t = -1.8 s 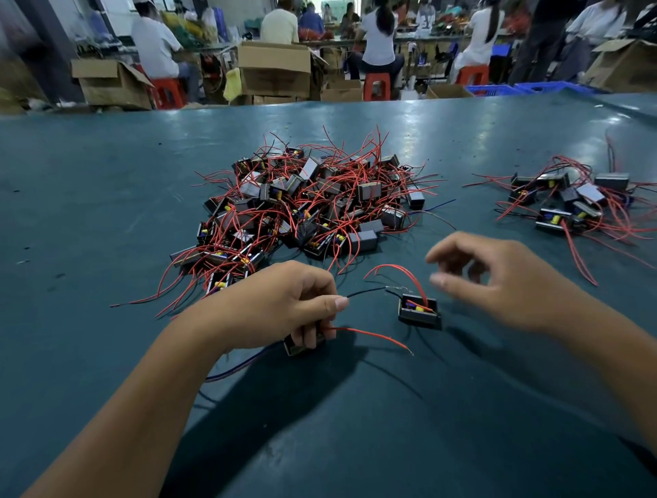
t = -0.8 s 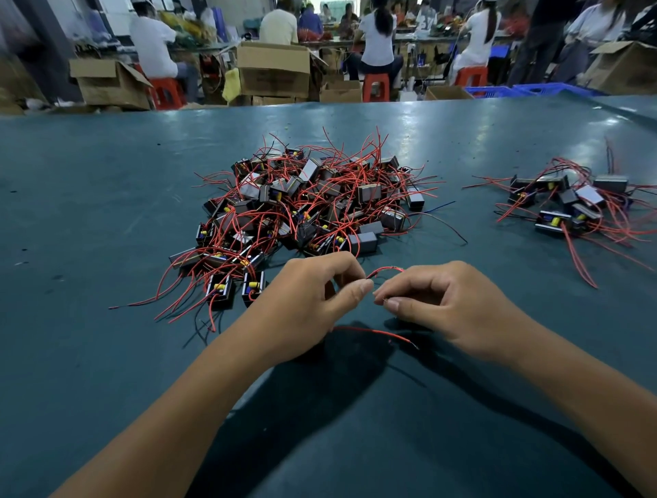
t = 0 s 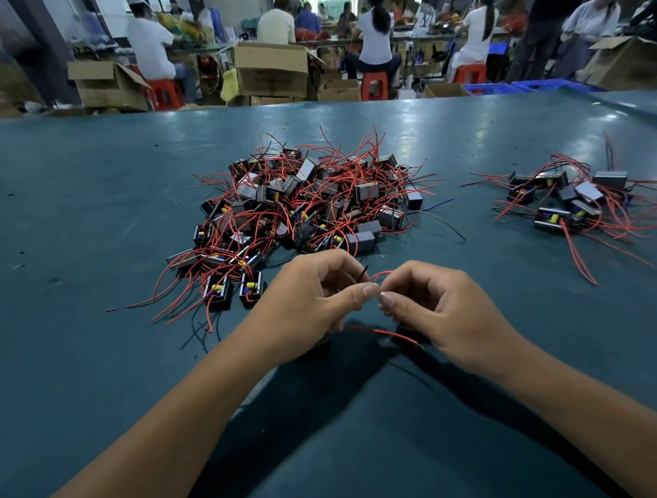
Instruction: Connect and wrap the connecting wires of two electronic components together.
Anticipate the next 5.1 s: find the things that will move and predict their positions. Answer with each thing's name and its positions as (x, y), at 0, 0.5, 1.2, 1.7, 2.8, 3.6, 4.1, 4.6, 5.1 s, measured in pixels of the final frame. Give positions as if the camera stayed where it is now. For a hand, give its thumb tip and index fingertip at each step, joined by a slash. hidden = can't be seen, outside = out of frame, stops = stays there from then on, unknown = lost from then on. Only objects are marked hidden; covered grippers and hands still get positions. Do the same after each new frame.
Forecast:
black module with red and black wires: hidden (413, 324) (416, 325) (415, 326) hidden (430, 304) stops
left hand: (374, 287)/(363, 291) (359, 273)/(358, 287) (372, 292)/(365, 312) (371, 294)/(368, 311) (382, 283)/(369, 295) (372, 297)/(373, 285) (388, 290)/(378, 304) (378, 286)/(366, 308) (386, 293)/(377, 290)
right hand: (381, 296)/(382, 297) (387, 291)/(389, 295) (387, 283)/(386, 287) (383, 287)/(383, 289) (384, 300)/(385, 305) (392, 302)/(393, 306) (394, 298)/(385, 297) (392, 299)/(395, 304) (392, 301)/(393, 304)

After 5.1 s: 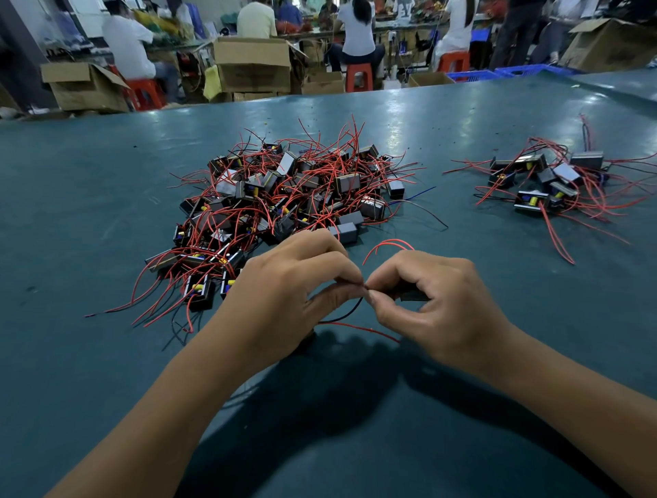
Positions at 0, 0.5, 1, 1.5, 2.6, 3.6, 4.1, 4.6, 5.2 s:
left hand: (363, 282)/(355, 280) (364, 281)/(356, 296) (365, 288)/(359, 278) (352, 288)/(342, 300) (355, 275)/(348, 289) (352, 279)/(354, 283) (344, 284)/(346, 287) (346, 285)/(354, 293) (332, 309)/(335, 314)

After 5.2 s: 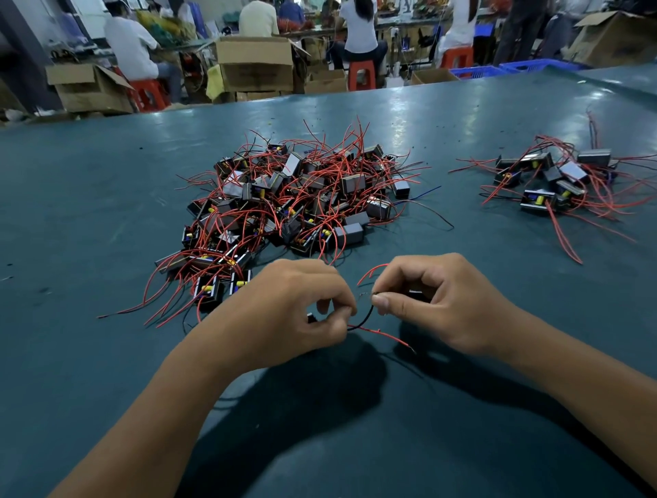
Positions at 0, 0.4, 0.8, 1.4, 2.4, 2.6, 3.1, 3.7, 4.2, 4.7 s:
black module with red, black, blue and brown wires: hidden (302, 340) (300, 341) (306, 341) (312, 343) (312, 344) (317, 347) (322, 344) (319, 335) hidden
black module with red and black wires: (419, 293) (413, 301) (414, 301) (408, 321) (413, 323) (415, 325) (419, 304) (417, 300) (427, 278) (430, 301)
left hand: (341, 310)/(344, 316) (355, 304)/(353, 309) (357, 307)/(354, 312) (354, 302)/(355, 298) (366, 284)/(365, 274) (368, 293)/(368, 285) (370, 292)/(360, 301) (369, 280)/(364, 303) (362, 334)/(362, 307) (391, 340)/(395, 326)
right hand: (375, 300)/(377, 302) (371, 307)/(373, 309) (371, 307)/(373, 308) (376, 299)/(375, 303) (381, 298)/(378, 298) (379, 305)/(378, 304) (374, 307)/(373, 308) (371, 297)/(373, 299) (385, 271)/(389, 273) (424, 280)/(410, 270)

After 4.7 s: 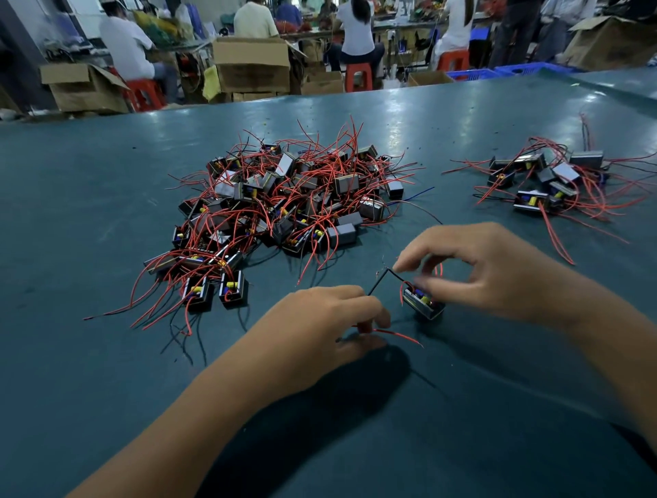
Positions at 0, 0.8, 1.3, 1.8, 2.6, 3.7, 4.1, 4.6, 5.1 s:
black module with red and black wires: (422, 301) (412, 305) (405, 313) (406, 322) (397, 321) (395, 319) (395, 317) (388, 326) (393, 325)
left hand: (382, 340)/(386, 326) (363, 301)/(364, 281) (367, 304)/(371, 275) (356, 280)/(341, 307) (363, 293)/(336, 321) (364, 287)/(337, 320) (367, 285)/(348, 305) (349, 279)/(353, 272) (349, 282)/(350, 282)
right hand: (415, 280)/(402, 270) (416, 257)/(417, 258) (386, 287)/(388, 285) (374, 276)/(379, 281) (371, 278)/(369, 281) (365, 285)/(362, 285) (367, 281)/(367, 282) (368, 298)/(362, 298) (371, 307)/(362, 305)

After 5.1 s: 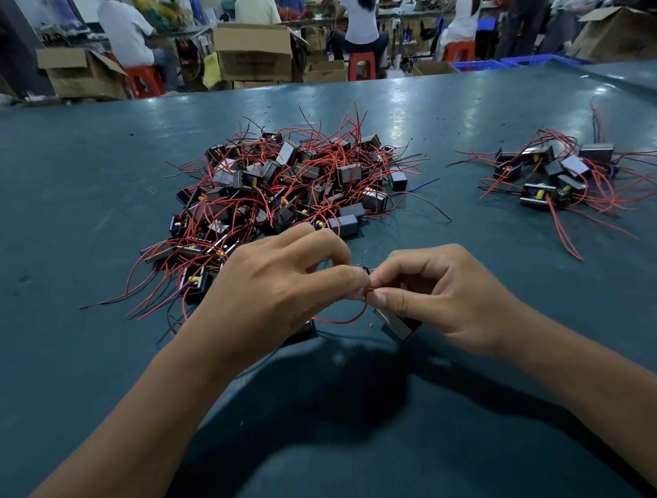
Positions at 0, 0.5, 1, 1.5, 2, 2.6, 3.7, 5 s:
black module with red and black wires: (397, 319) (406, 317) (414, 295) (422, 297) stops
left hand: (352, 274)/(353, 274) (363, 278)/(357, 279) (354, 280)/(359, 303) (346, 258)/(342, 276) (368, 285)/(365, 274) (367, 296)/(357, 314) (369, 285)/(360, 303) (362, 293)/(357, 297)
right hand: (374, 301)/(365, 298) (370, 295)/(367, 294) (371, 291)/(367, 289) (373, 286)/(374, 289) (374, 290)/(371, 292) (375, 284)/(372, 288) (378, 280)/(375, 283) (380, 279)/(380, 277)

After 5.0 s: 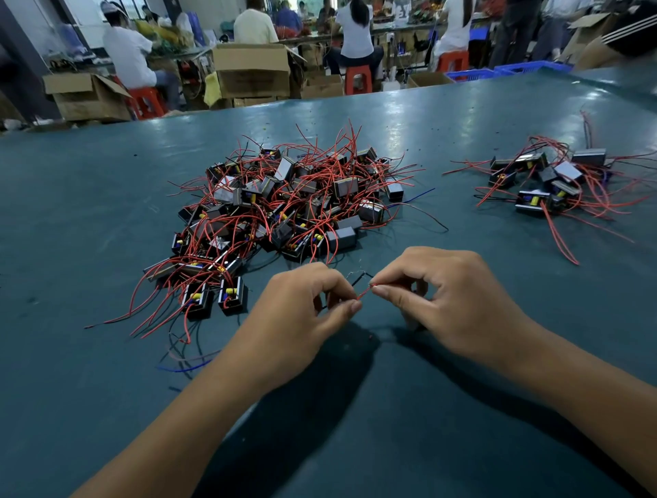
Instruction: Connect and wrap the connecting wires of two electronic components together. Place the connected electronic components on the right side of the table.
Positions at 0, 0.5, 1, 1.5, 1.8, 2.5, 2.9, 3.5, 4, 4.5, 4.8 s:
black module with red, black, blue and brown wires: hidden hidden hidden (288, 318) (308, 308) (357, 363) (337, 323) (377, 288) (505, 160) (533, 171) (533, 171)
black module with red and black wires: (415, 311) (407, 309) (408, 310) (403, 307) (397, 290) (398, 292) (390, 283) (403, 268) (521, 143) (540, 158) (540, 158)
left hand: (359, 304)/(353, 309) (343, 295)/(339, 293) (345, 289)/(338, 300) (308, 332)/(295, 310) (330, 289)/(319, 301) (382, 369)/(358, 336) (360, 317)/(346, 310) (363, 280)/(356, 270) (348, 279)/(352, 287) (343, 284)/(344, 294) (348, 301)/(343, 304)
right hand: (375, 290)/(375, 288) (384, 272)/(382, 274) (380, 282)/(381, 288) (392, 290)/(403, 270) (381, 289)/(399, 281) (374, 292)/(383, 283) (377, 281)/(383, 281) (365, 292)/(370, 270) (492, 162)/(509, 150) (379, 191)/(380, 184) (338, 245)/(344, 222)

